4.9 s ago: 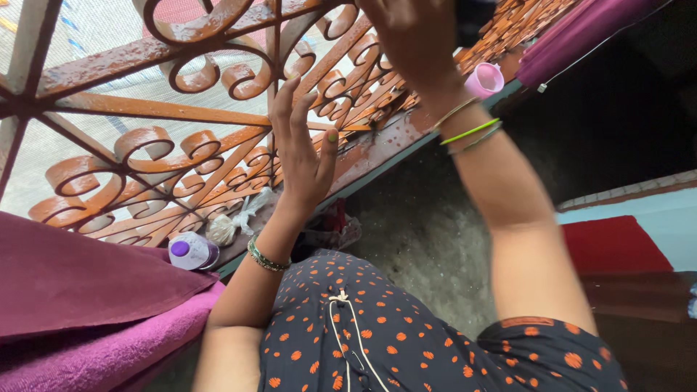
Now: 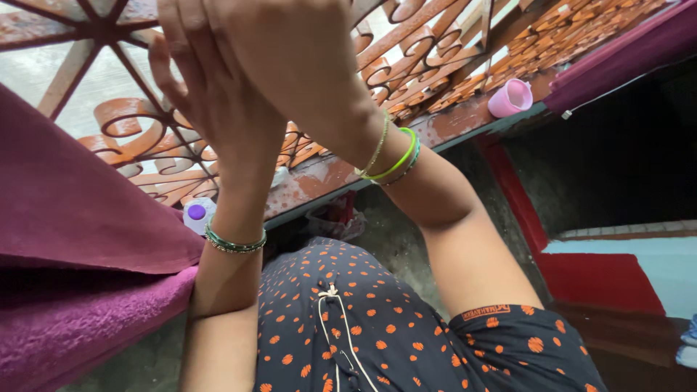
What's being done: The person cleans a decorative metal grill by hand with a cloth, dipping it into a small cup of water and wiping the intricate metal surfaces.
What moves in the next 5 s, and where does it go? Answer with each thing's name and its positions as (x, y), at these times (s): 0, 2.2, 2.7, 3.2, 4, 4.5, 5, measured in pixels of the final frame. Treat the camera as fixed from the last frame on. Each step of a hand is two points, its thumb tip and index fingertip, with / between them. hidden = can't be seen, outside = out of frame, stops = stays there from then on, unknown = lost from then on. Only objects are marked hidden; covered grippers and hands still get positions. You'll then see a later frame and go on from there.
dark cleaning cloth: hidden hidden (451, 13) (412, 37) (357, 71) (389, 64) (308, 123)
left hand: (275, 38)/outside (394, 116)/(388, 72) (374, 73)/(372, 31) (371, 58)/(370, 10) (335, 64)/(356, 16) (303, 138)/(303, 105) (284, 173)/(276, 138)

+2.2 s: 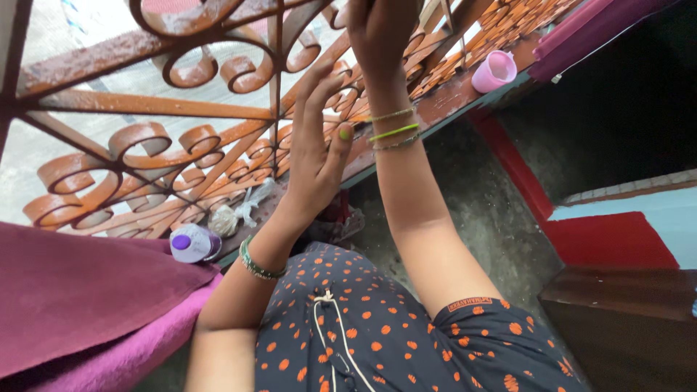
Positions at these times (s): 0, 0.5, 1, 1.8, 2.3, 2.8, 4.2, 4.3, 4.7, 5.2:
dark cleaning cloth: hidden (404, 11) (369, 39) (319, 80) (349, 69) (278, 137) (275, 155) (268, 154) (283, 142) (273, 160)
left hand: (350, 126)/(339, 83) (329, 83)/(318, 43) (325, 68)/(315, 20) (290, 78)/(302, 29) (274, 154)/(268, 122) (261, 190)/(247, 157) (224, 192)/(214, 161) (219, 194)/(211, 164) (216, 204)/(209, 177) (237, 202)/(229, 181)

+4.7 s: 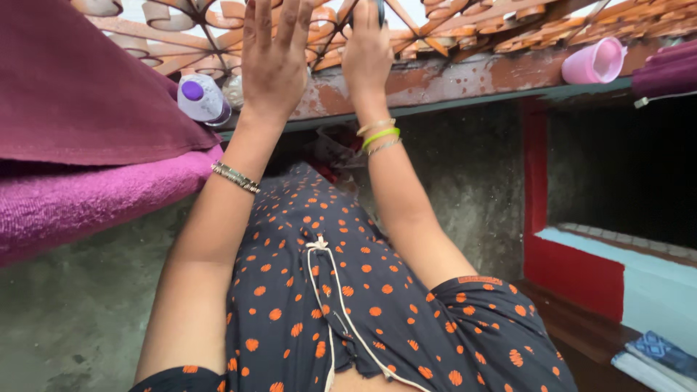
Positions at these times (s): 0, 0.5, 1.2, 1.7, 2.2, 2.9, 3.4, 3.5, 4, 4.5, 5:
dark cleaning cloth: (379, 11) (363, 26) (317, 43) (286, 39) (256, 34) (302, 4) (270, 21) (269, 21) (241, 2) (222, 31) (237, 27)
left hand: (287, 45)/(299, 4) (301, 59)/(312, 24) (294, 61)/(277, 15) (295, 80)/(263, 31) (270, 76)/(233, 37) (280, 51)/(236, 13) (257, 38)/(231, 9) (247, 39)/(222, 10) (198, 56)/(193, 33) (195, 59)/(189, 36) (207, 56)/(186, 32)
right hand: (357, 35)/(358, 3) (347, 63)/(350, 18) (317, 48)/(329, 19) (341, 38)/(338, 6) (255, 75)/(245, 42) (287, 44)/outside (272, 36)/outside (276, 40)/outside (224, 38)/outside (227, 70)/(210, 27) (207, 53)/(203, 25)

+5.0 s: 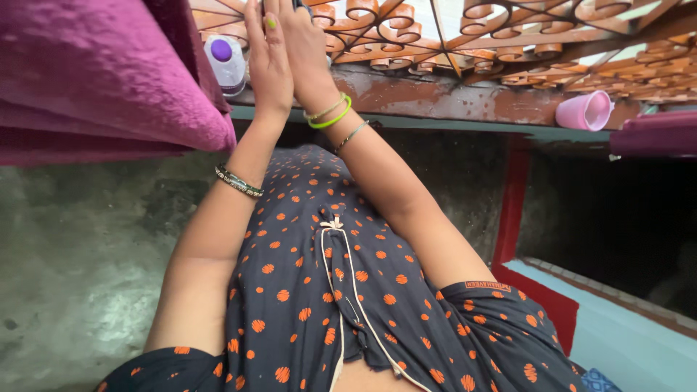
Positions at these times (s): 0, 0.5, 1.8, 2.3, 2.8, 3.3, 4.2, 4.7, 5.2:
dark cleaning cloth: (302, 8) (402, 40) (476, 90) (439, 81) (404, 70) (394, 64) (364, 81) (382, 93) (382, 89)
left hand: (273, 25)/outside (319, 64)/(310, 36) (375, 94)/(363, 71) (380, 83)/(371, 60) (381, 75)/(376, 59) (369, 73)/(366, 65) (340, 55)/(362, 55) (377, 94)/(370, 71) (377, 122)/(376, 103)
right hand: (267, 25)/outside (386, 76)/(396, 32) (474, 99)/(495, 89) (445, 73)/(457, 71) (398, 73)/(419, 65) (388, 80)/(401, 55) (368, 79)/(372, 54) (403, 82)/(386, 75) (397, 85)/(382, 74)

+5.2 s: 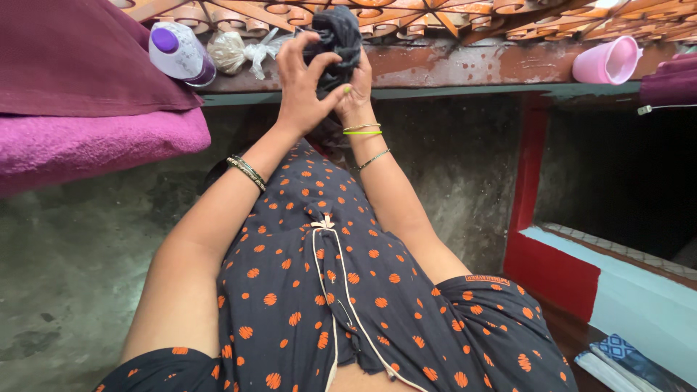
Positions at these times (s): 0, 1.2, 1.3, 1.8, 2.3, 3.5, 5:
dark cleaning cloth: (337, 46) (347, 34) (341, 38) (315, 49) (368, 10) outside outside
left hand: (335, 84)/(328, 62) (255, 30)/(331, 15) (264, 32)/(344, 22) (264, 23)/(338, 21) (282, 5)/outside outside outside
right hand: (356, 39)/(338, 29) (364, 55)/(357, 19) (356, 60)/(344, 25) (339, 81)/(318, 48) (375, 18)/outside outside outside

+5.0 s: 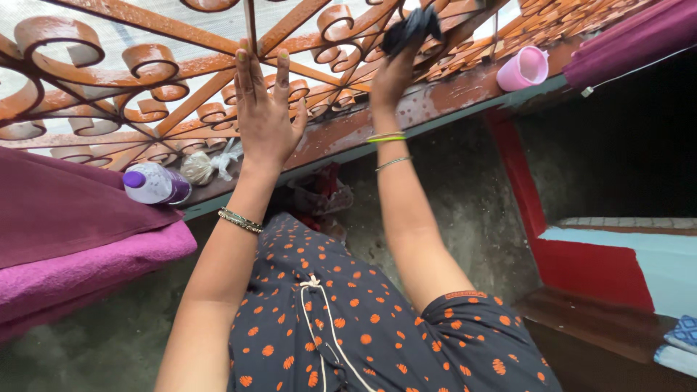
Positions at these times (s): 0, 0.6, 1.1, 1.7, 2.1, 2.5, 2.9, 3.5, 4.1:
dark cleaning cloth: (412, 32) (349, 43) (348, 48) outside (382, 0) (362, 10) (367, 17) outside (362, 0)
left hand: (300, 100)/(279, 55) (239, 109)/(213, 63) (226, 103)/(198, 61) (274, 97)/(236, 60) (353, 136)/(327, 105) (358, 148)/(331, 121) (361, 142)/(332, 117) (378, 116)/(345, 81) (380, 91)/(349, 51)
right hand: (390, 54)/(416, 33) (362, 58)/(351, 34) (361, 51)/(346, 33) outside outside outside (386, 18)/outside (390, 15)/outside (382, 14)/outside

